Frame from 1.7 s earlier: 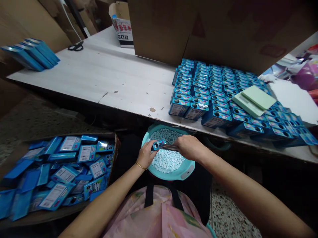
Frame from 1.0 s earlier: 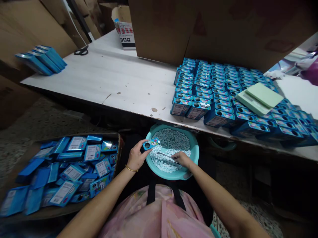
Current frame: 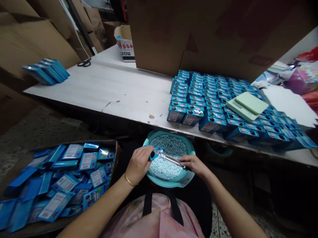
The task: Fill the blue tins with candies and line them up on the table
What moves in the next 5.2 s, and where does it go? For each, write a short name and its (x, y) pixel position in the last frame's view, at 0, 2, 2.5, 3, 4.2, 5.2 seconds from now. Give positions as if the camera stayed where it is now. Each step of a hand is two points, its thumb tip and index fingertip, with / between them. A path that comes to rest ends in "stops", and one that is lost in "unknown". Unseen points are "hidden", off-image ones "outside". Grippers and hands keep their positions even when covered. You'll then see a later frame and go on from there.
blue candy tin: (155, 153) (158, 106) stops
blue candy tin: hidden (95, 203) (105, 183) (122, 181) (153, 151) (147, 147)
long metal scoop: (173, 161) (165, 167) (167, 165) (166, 162) (172, 149) hidden
left hand: (149, 158)/(155, 148) (95, 203)/(96, 200) (97, 185)/(100, 176) (123, 194)/(121, 169) (154, 156)/(154, 147) (147, 151)/(145, 144)
right hand: (181, 163)/(176, 161) (172, 169)/(166, 168) (174, 168)/(168, 164) (175, 166)/(168, 162) (182, 147)/(179, 149) unknown

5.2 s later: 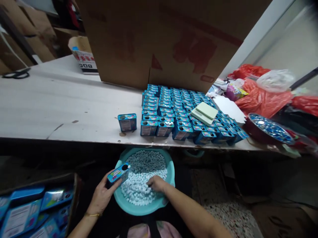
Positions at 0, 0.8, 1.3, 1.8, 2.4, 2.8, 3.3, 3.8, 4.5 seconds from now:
blue candy tin: (119, 174) (128, 177) (124, 176) (120, 174) (126, 179) (128, 177) (122, 176) (119, 175) (128, 180)
long metal scoop: hidden (143, 170) (152, 166) (144, 186) (145, 173) (147, 171) (149, 171) (147, 172) (143, 174)
left hand: (120, 180)/(116, 171) (129, 182)/(130, 171) (123, 182)/(121, 172) (121, 182)/(117, 172) (126, 185)/(127, 173) (126, 184)/(128, 172) (123, 183)/(121, 172) (121, 182)/(117, 173) (127, 186)/(128, 174)

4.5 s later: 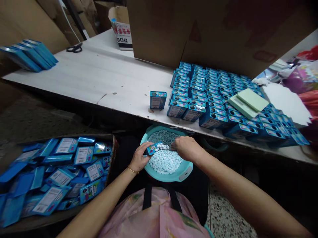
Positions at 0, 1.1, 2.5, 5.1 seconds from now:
blue candy tin: (154, 149) (154, 151) (134, 127) (153, 106)
long metal scoop: (168, 147) (177, 152) (177, 151) (170, 153)
left hand: (152, 153)/(154, 144) (155, 157)/(152, 146) (139, 132)/(131, 122) unknown
right hand: (181, 148)/(177, 149) (187, 156)/(181, 153) (190, 155)/(182, 151) (269, 122)/(270, 117)

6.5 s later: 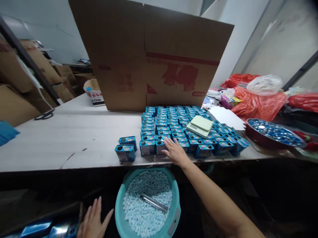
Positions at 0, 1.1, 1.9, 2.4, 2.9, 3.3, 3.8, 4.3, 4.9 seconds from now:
blue candy tin: outside outside outside (86, 237) (104, 221) (124, 205) (136, 201) (128, 202) (129, 198)
long metal scoop: (155, 203) (150, 213) (150, 202) (156, 193) (148, 212) (148, 196) (146, 196) (148, 210) (151, 199)
left hand: (110, 211)/(100, 198) outside unknown
right hand: (162, 151)/(163, 141) (161, 218)/(159, 220) (161, 207)/(156, 205) (163, 199)/(161, 200) (154, 213)/(151, 214) (160, 197)/(153, 197) (158, 190)/(157, 194) (155, 211)/(152, 213) (163, 203)/(154, 203)

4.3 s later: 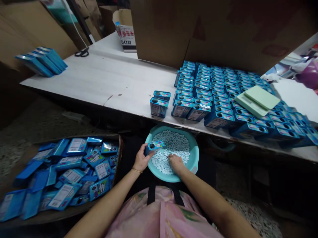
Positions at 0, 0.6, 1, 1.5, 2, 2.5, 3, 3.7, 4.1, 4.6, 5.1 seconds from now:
blue candy tin: (155, 147) (155, 145) (159, 149) (155, 149) (154, 146) (159, 148) (155, 147) (152, 144) (158, 149) (154, 148) (152, 112)
long metal scoop: (167, 157) (176, 152) (171, 149) (172, 150) (169, 162) (171, 151) (175, 147) (174, 157) (170, 152) (179, 151) (169, 157)
left hand: (154, 152)/(150, 145) (154, 150)/(151, 142) (157, 153)/(158, 145) (153, 154)/(151, 145) (153, 151)/(149, 144) (156, 153)/(156, 144) (154, 153)/(151, 145) (151, 150)/(147, 142) (156, 153)/(156, 145) (152, 153)/(150, 145) (153, 115)/(148, 105)
right hand: (173, 160)/(170, 160) (187, 158)/(179, 156) (187, 151)/(181, 153) (181, 154)/(177, 153) (179, 163)/(173, 163) (186, 153)/(178, 154) (186, 151)/(181, 150) (185, 161)/(179, 160) (181, 152)/(178, 155) (192, 155)/(185, 154) (176, 144)/(172, 140)

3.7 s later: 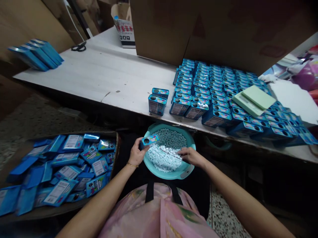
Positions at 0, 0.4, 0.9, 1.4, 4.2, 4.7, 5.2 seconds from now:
blue candy tin: (150, 141) (156, 146) (152, 144) (150, 109) hidden hidden hidden
long metal scoop: (171, 153) (167, 149) (176, 148) (167, 153) hidden hidden (164, 159)
left hand: (149, 146)/(145, 139) (154, 150)/(154, 142) (149, 150)/(147, 142) (151, 112)/(146, 102) (69, 156)/(66, 150) (64, 139)/(59, 141) (91, 168)/(89, 163)
right hand: (182, 157)/(176, 157) (178, 149)/(175, 152) (189, 152)/(182, 151) (174, 141)/(169, 137) unknown

